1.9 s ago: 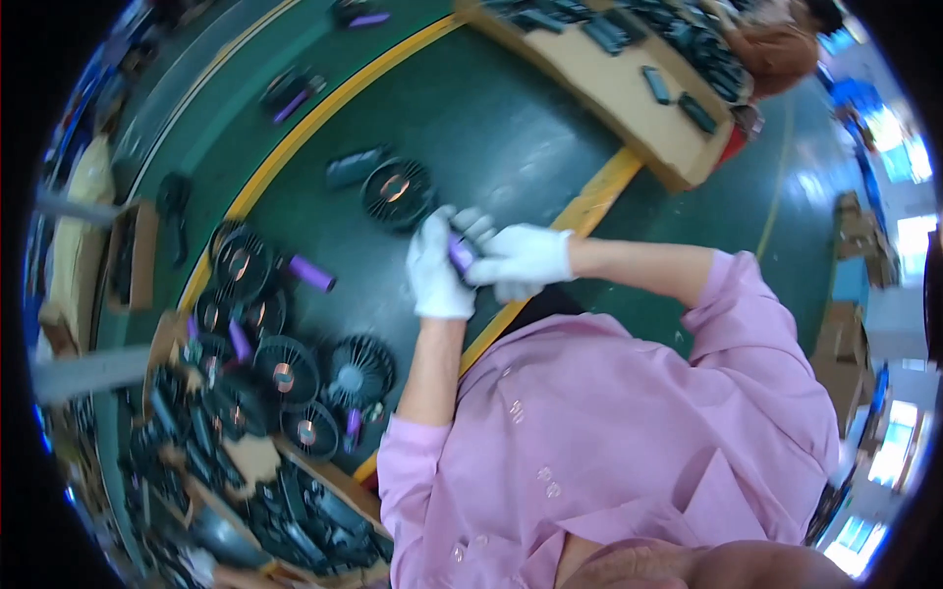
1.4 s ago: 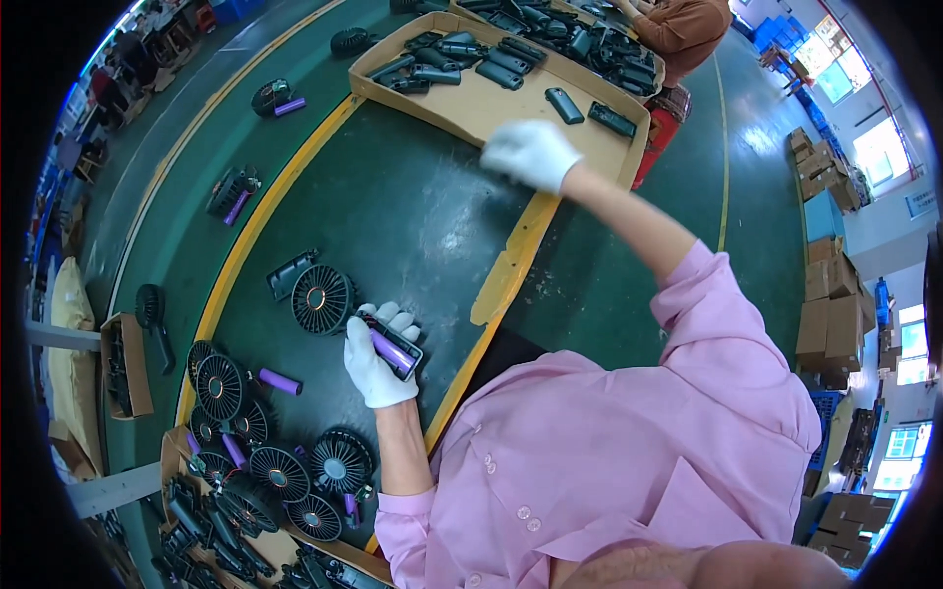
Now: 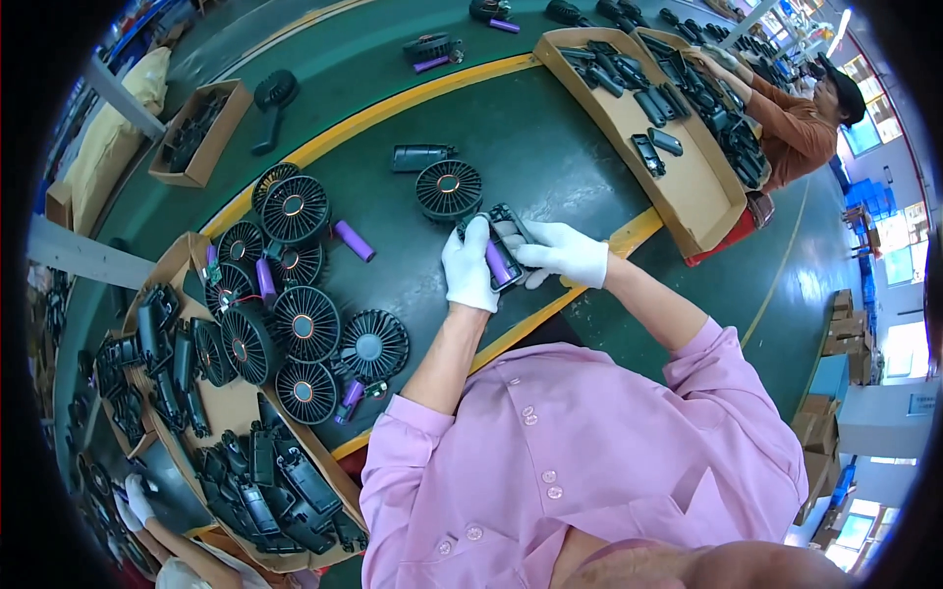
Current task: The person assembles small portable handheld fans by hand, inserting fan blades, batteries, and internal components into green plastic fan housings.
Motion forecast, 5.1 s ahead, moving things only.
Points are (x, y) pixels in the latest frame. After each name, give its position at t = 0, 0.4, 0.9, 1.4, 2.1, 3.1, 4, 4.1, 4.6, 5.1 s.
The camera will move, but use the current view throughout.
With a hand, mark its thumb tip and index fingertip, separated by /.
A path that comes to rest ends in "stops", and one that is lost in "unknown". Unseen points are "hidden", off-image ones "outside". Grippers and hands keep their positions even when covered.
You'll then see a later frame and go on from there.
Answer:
green handheld fan with purple battery: (463, 212) (454, 208) (448, 204) (468, 201) (483, 193) (494, 191) (468, 209) (467, 206) (496, 190) (500, 178)
green handle cover: (511, 231) (502, 220) (475, 244) (495, 241) (503, 235) (512, 233) (520, 238) (520, 236) (540, 223) (539, 212)
left hand: (476, 219)/(483, 215) (446, 211)/(485, 206) (439, 218)/(500, 211) (520, 231)/(510, 214) (526, 236)/(505, 217) (530, 243)/(502, 221) (464, 239)/(466, 218) (463, 232)/(466, 212) (485, 230)/(471, 201) (496, 220)/(484, 199)
right hand: (517, 246)/(503, 227) (512, 249)/(511, 192) (508, 275)/(494, 209) (527, 278)/(513, 205) (526, 298)/(518, 215) (524, 301)/(515, 222) (486, 274)/(488, 243) (486, 270)/(484, 239) (493, 263)/(489, 259) (503, 251)/(500, 258)

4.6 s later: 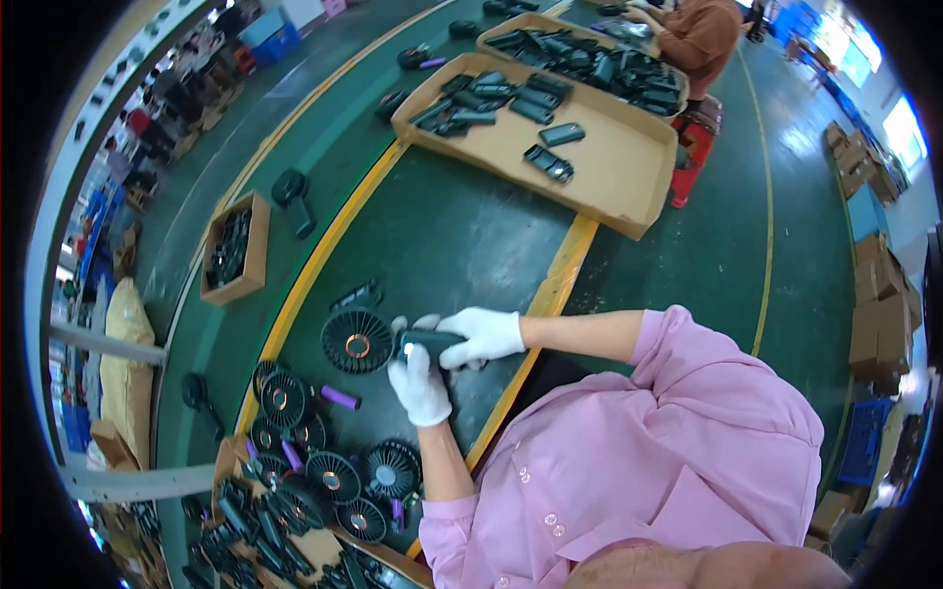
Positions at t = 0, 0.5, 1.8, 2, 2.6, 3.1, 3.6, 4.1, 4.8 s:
green handheld fan with purple battery: (380, 342) (375, 331) (375, 353) (376, 341) (362, 357) (279, 306) (223, 289) stops
green handle cover: (430, 345) (418, 339) (415, 352) (419, 368) (403, 360) (300, 310) (234, 307) stops
green handle housing shell: (355, 297) (355, 297) (355, 297) (355, 297) (355, 297) (355, 297) (366, 299) (443, 331) (441, 333)
fan head with wired purple battery: (283, 399) (283, 399) (283, 399) (283, 399) (283, 399) (283, 399) (283, 399) (283, 399) (263, 397)
left hand: (417, 350)/(403, 322) (426, 330)/(415, 312) (415, 351)/(413, 333) (407, 351)/(420, 345) (399, 369)/(408, 345) (389, 337)/(372, 327) (393, 328)/(387, 317) (415, 325)/(439, 303) (416, 316)/(415, 308)
right hand: (445, 365)/(445, 358) (448, 351)/(454, 352) (451, 365)/(441, 331) (436, 361)/(431, 348) (440, 382)/(438, 349) (326, 296)/(346, 307) (361, 296)/(352, 281) (359, 337)/(343, 323) (272, 407)/(233, 319)

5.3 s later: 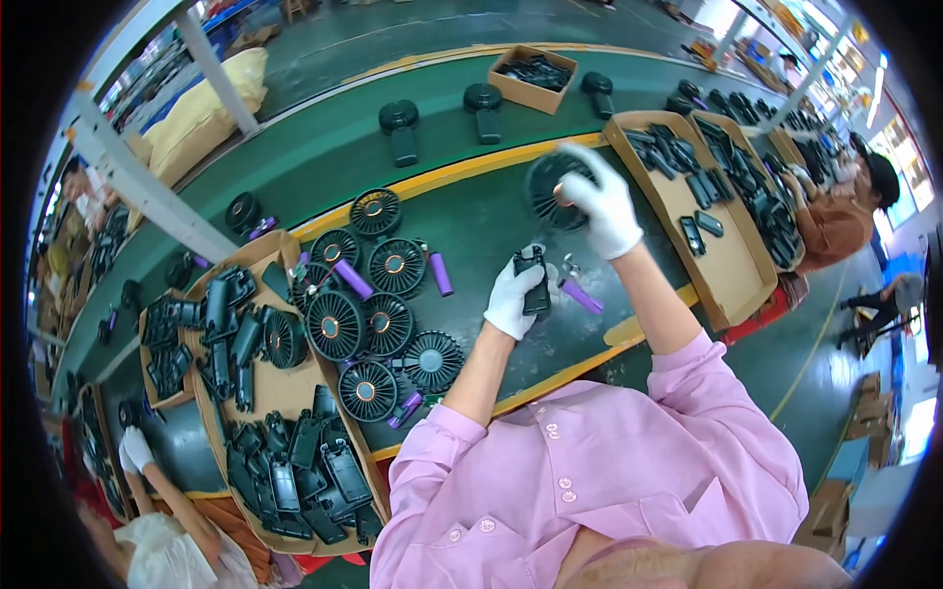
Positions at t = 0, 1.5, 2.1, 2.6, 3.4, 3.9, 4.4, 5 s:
green handle housing shell: (532, 283) (523, 302) (525, 304) (532, 313) (542, 311) (542, 311) (541, 315) (546, 319)
fan head with wired purple battery: (560, 191) (489, 231) (509, 231) (531, 241) stops
left hand: (539, 270)/(537, 249) (506, 264)/(522, 264) (515, 260)/(531, 269) (535, 267)/(548, 281) (530, 264)/(556, 285) (530, 264)/(553, 287) (529, 266)/(549, 289) (552, 311)/(551, 288)
right hand: (563, 184)/(561, 156) (545, 298)/(553, 294) (556, 308)/(551, 290) (565, 306)/(550, 295) (561, 284)/(556, 266) (561, 294)/(552, 272) (558, 298)/(547, 279) (556, 302)/(541, 282)

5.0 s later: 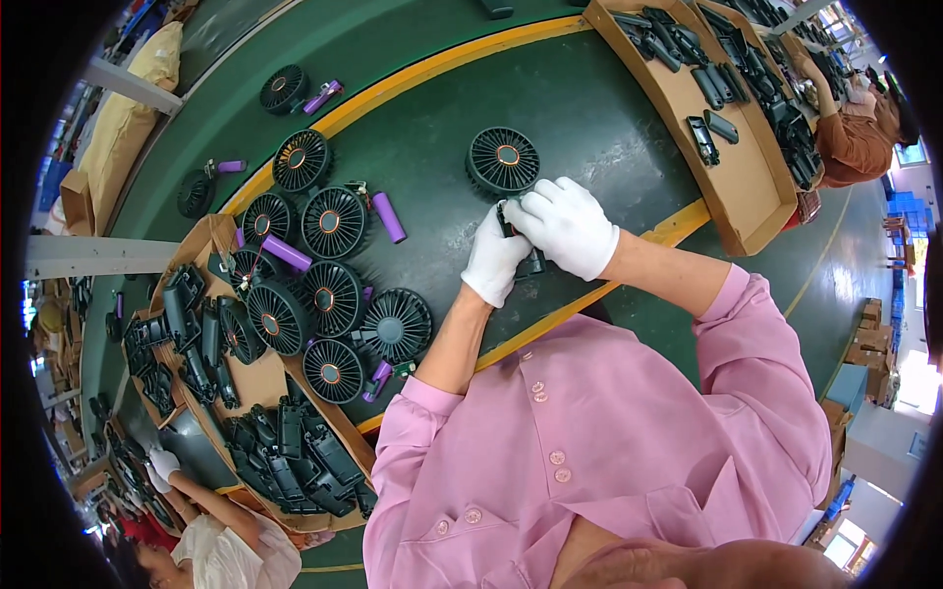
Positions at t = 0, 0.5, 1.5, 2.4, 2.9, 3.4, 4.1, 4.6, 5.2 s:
green handle housing shell: (525, 247) (521, 249) (520, 247) (519, 244) (513, 246) (516, 235) (505, 232) (510, 235) (521, 231)
fan head with wired purple battery: (502, 161) (499, 167) (479, 167) (488, 163) (475, 165) (467, 171) (458, 172) (460, 169) (446, 194)
green handle cover: (703, 140) (703, 140) (703, 140) (703, 140) (697, 137) (562, 159) (525, 208) (522, 227) (527, 222)
left hand: (531, 238)/(528, 210) (513, 195)/(532, 196) (506, 196)/(518, 199) (503, 195)/(509, 195) (492, 197)/(502, 201) (455, 192)/(515, 190) (451, 192)/(519, 173) (463, 190)/(535, 184) (500, 207)/(509, 187)
right hand: (534, 231)/(513, 208) (536, 220)/(502, 173) (519, 277)/(518, 245) (534, 278)/(537, 254) (692, 124)/(702, 121) (568, 176)/(578, 98) (534, 241)/(532, 160) (533, 270)/(525, 185) (535, 247)/(535, 188)

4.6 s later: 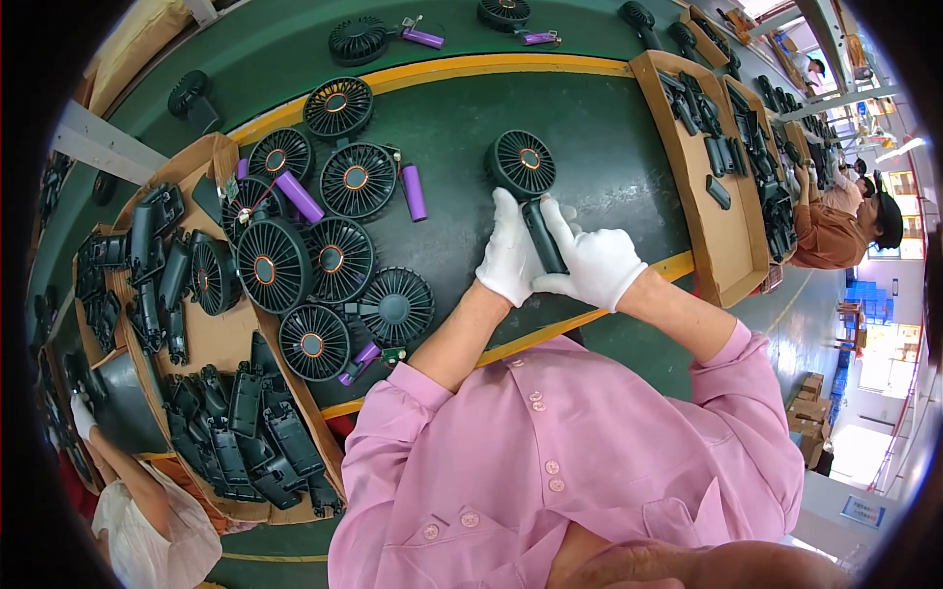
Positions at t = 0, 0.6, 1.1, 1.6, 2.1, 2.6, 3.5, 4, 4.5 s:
green handle housing shell: (538, 240) (548, 237) (535, 234) (533, 229) (534, 214) (448, 12) (451, 34) stops
fan head with wired purple battery: (522, 163) (502, 180) (500, 179) (495, 167) (497, 146) outside (408, 5) stops
green handle cover: (544, 237) (556, 232) (541, 232) (540, 228) (537, 211) (449, 10) (451, 34) stops
fan head with wired purple battery: (358, 40) (358, 40) (358, 40) (358, 40) (358, 40) (443, 71) (594, 160) (589, 205) (592, 217)
left hand: (493, 187)/(556, 200) (531, 212)/(539, 196) (532, 216)/(530, 198) (517, 202)/(523, 187) (530, 199)/(525, 181) (543, 208)/(535, 185) (557, 209)/(545, 190) (237, 272)/(191, 254) (264, 390)/(197, 351)
right hand: (539, 281)/(553, 199) (551, 259)/(559, 204) (512, 251)/(526, 203) (525, 257)/(529, 228) (537, 237)/(529, 228) (439, 27)/outside (619, 142)/(585, 122) (597, 162)/(571, 151) (582, 174)/(556, 159)

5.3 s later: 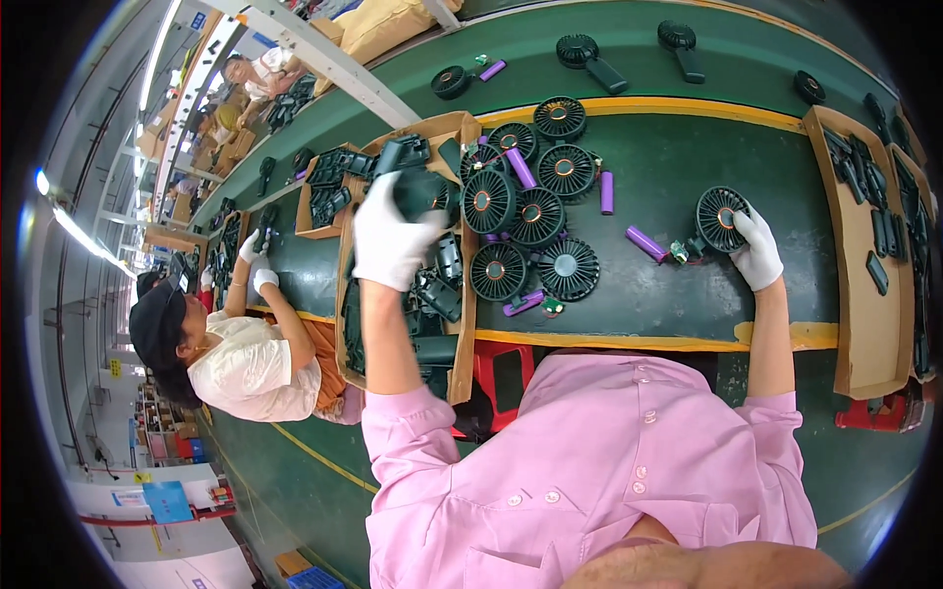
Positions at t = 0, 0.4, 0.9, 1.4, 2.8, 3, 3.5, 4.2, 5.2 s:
fan head with wired purple battery: (722, 219) (773, 204) (788, 200) (790, 208) (726, 180) (722, 185) (701, 167) (723, 192) (711, 197)
green handle housing shell: (427, 194) (681, 206) (712, 233) (711, 264) (677, 262) (686, 269) (683, 265) (692, 279) (707, 284)
bunch of green handle shells: (418, 196) (671, 205) (641, 208) stops
left hand: (437, 211)/(419, 184) (665, 227)/(650, 196) (724, 271)/(707, 231) (724, 259)/(732, 254) (682, 208)/(696, 230) (689, 219)/(705, 238) (673, 210)/(696, 222) (711, 234)/(720, 254) (711, 229)/(726, 267)
right hand: (737, 214)/(721, 198) (777, 201)/(764, 185) (765, 203)/(761, 175) (765, 207)/(772, 165) (704, 273)/(708, 248) (713, 260)/(721, 254) (716, 273)/(705, 273) (724, 286)/(715, 267) (733, 276)/(728, 249)

